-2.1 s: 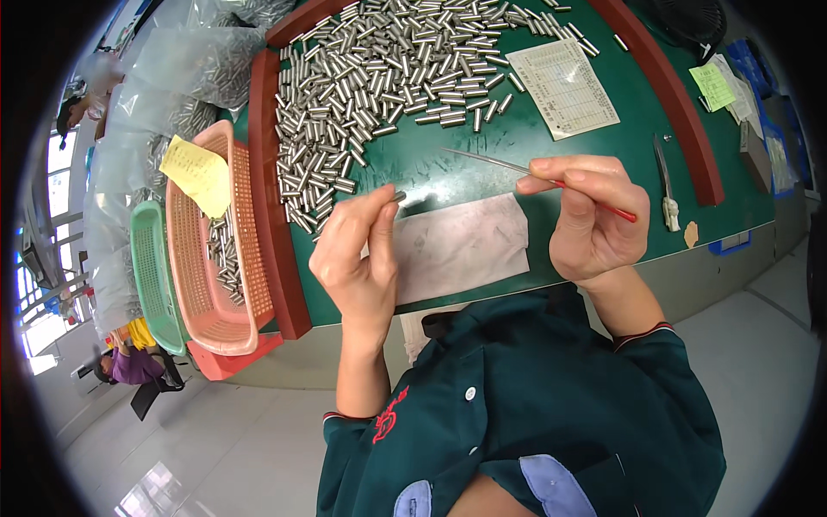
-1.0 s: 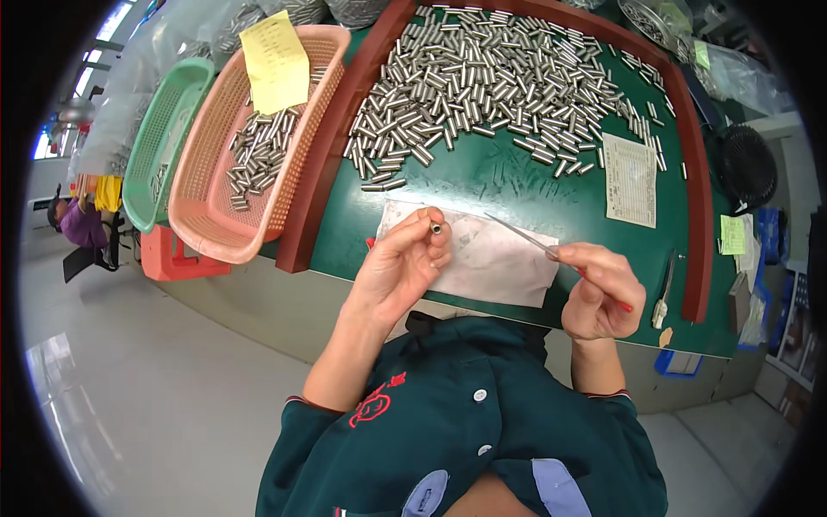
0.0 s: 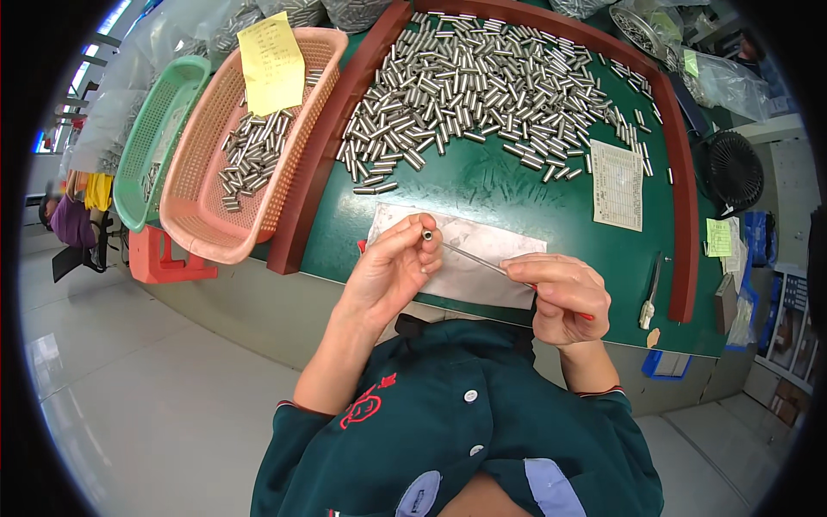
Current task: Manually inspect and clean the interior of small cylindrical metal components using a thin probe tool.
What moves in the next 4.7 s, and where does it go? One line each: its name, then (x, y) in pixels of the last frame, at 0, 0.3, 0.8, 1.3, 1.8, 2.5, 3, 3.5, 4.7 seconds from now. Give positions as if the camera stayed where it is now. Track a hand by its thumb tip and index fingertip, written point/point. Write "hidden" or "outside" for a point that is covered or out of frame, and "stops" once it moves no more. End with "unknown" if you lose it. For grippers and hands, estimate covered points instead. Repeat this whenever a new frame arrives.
thin metal probe with red handle: (519, 279) (515, 277) (518, 261) (522, 269) (562, 244) (565, 228) (562, 227) (564, 229) hidden
small steel cylinder: (428, 235) (431, 237) (435, 238) (435, 238) (389, 231) (389, 241) (374, 246) (378, 244) (405, 239)
left hand: (413, 224)/(427, 226) (415, 225)/(430, 227) (414, 232)/(433, 227) (410, 234)/(431, 227) (370, 232)/(379, 224) (383, 244)/(381, 234) (352, 231)/(372, 243) (356, 234)/(373, 247) (398, 242)/(408, 225)
right hand: (537, 297)/(544, 282) (524, 292)/(531, 282) (532, 274)/(538, 270) (550, 276)/(554, 268) (600, 261)/(601, 248) (605, 230)/(598, 223) (609, 230)/(601, 220) (618, 235)/(610, 222) unknown

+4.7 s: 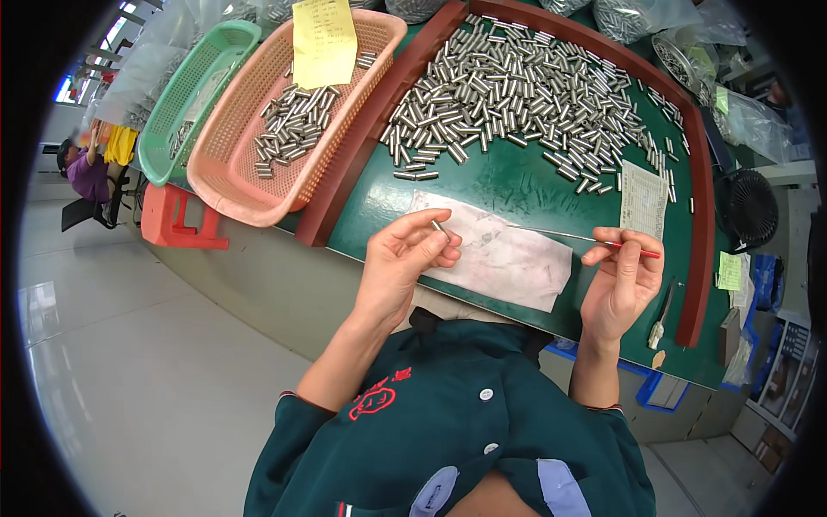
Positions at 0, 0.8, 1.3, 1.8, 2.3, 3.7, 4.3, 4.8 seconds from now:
thin metal probe with red handle: hidden (591, 242) (589, 241) (589, 242) (596, 242) (573, 251) (565, 248) (584, 264)
small steel cylinder: (439, 229) (416, 204) hidden hidden hidden hidden hidden hidden
small steel cylinder: (426, 176) (426, 176) (426, 176) (428, 173) (485, 187) (505, 200) stops
left hand: (433, 230)/(444, 216) (405, 217)/(406, 185) (295, 150)/(292, 137) (420, 182)/(421, 172) (487, 192)/(487, 184) (496, 201)/(496, 188) (503, 212)/(501, 201) (496, 199)/(499, 192)

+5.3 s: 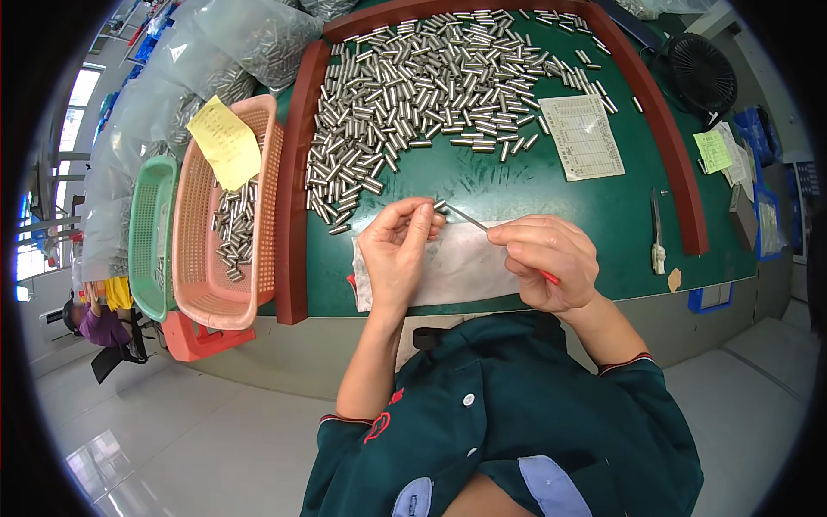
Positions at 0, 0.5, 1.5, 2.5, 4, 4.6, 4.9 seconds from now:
thin metal probe with red handle: (499, 238) (483, 232) (491, 238) (513, 237) (519, 223) stops
right hand: (493, 260)/(507, 245) (484, 257)/(490, 243) (495, 256)/(503, 244) (510, 259)/(524, 248) (545, 228)/(547, 220) (556, 215)/(564, 206) (539, 219)/(548, 213)

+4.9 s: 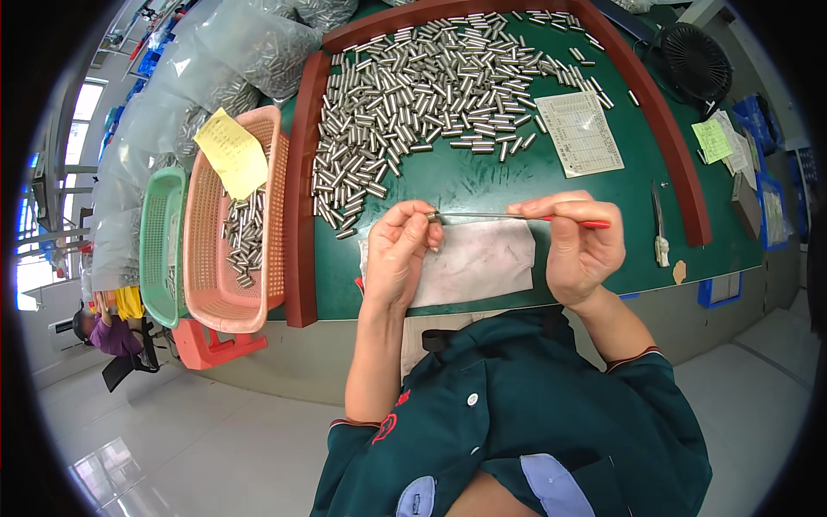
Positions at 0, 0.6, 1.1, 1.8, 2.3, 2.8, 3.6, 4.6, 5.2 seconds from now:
thin metal probe with red handle: (521, 216) (519, 218) (553, 200) (525, 217) (540, 209) stops
small steel cylinder: (432, 216) (428, 215) (434, 211) (426, 216) (420, 214) (400, 220) (432, 225) hidden hidden
left hand: (417, 214)/(429, 211) (409, 207)/(428, 217) (422, 212)/(426, 208) (424, 221)/(420, 206) (419, 223)/(416, 205) (389, 227)/(394, 205) (439, 227)/(433, 219) (277, 235)/(271, 235) (372, 202)/(369, 194)
right hand: (538, 215)/(546, 208) (541, 220)/(548, 213) (577, 204)/(584, 197) (550, 214)/(558, 210) (571, 211)/(577, 201) (566, 212)/(573, 205) (574, 210)/(579, 200) (570, 211)/(574, 201) (565, 212)/(571, 202)

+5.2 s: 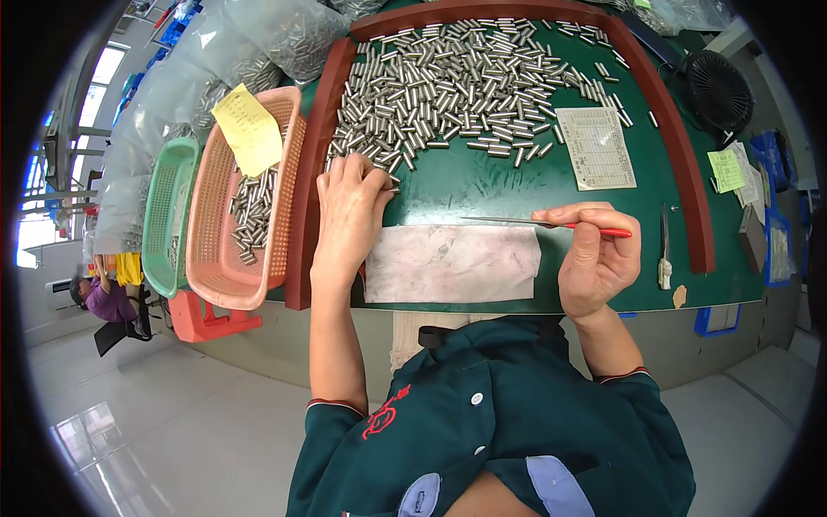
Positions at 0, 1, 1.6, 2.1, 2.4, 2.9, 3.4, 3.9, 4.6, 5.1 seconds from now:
thin metal probe with red handle: (548, 224) (519, 235) (493, 238) (521, 240) (509, 238) (491, 240) (492, 235) (491, 241) (508, 236) (493, 234)
small steel cylinder: (392, 189) (464, 214) (465, 216) (461, 211) (458, 208) (458, 211) (455, 209) stops
left hand: (383, 194)/(380, 185) (455, 218)/(456, 216) (457, 222)/(455, 216) (454, 218)/(454, 210) (447, 209)/(452, 206) (446, 208)/(451, 210) (444, 211)/(449, 209) stops
right hand: (573, 224)/(580, 215) (515, 243)/(532, 237) (484, 258)/(503, 246) (527, 254)/(523, 245) (520, 254)/(518, 245) (497, 259)/(495, 254) (489, 259)/(494, 243) (492, 265)/(500, 250) (515, 247)/(520, 241) (493, 245)/(499, 237)

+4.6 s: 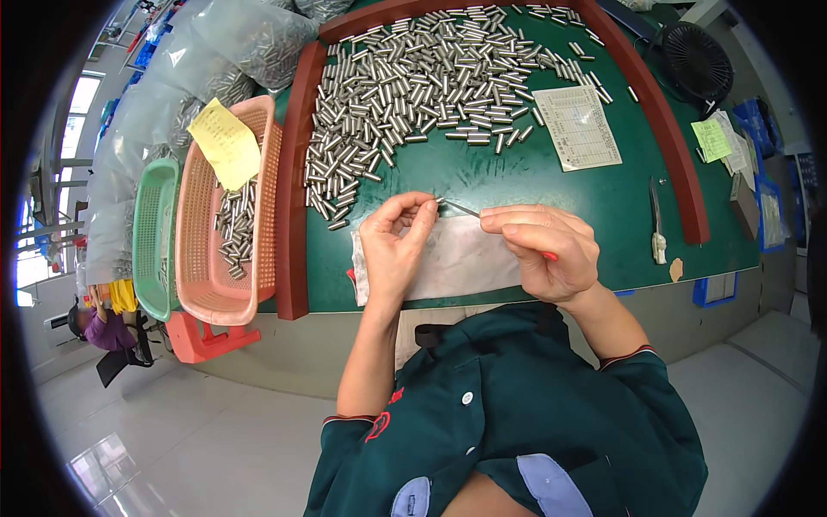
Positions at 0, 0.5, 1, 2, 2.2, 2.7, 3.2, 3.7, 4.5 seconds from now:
thin metal probe with red handle: (495, 222) (480, 223) (477, 235) (500, 241) (497, 240) (488, 242) (494, 248) (508, 221) (494, 226)
right hand: (503, 234)/(508, 227) (481, 234)/(486, 225) (485, 264)/(476, 252) (506, 260)/(514, 258) (501, 260)/(511, 253) (479, 262)/(499, 249) (492, 266)/(512, 254) (518, 234)/(540, 222) (486, 251)/(505, 239)

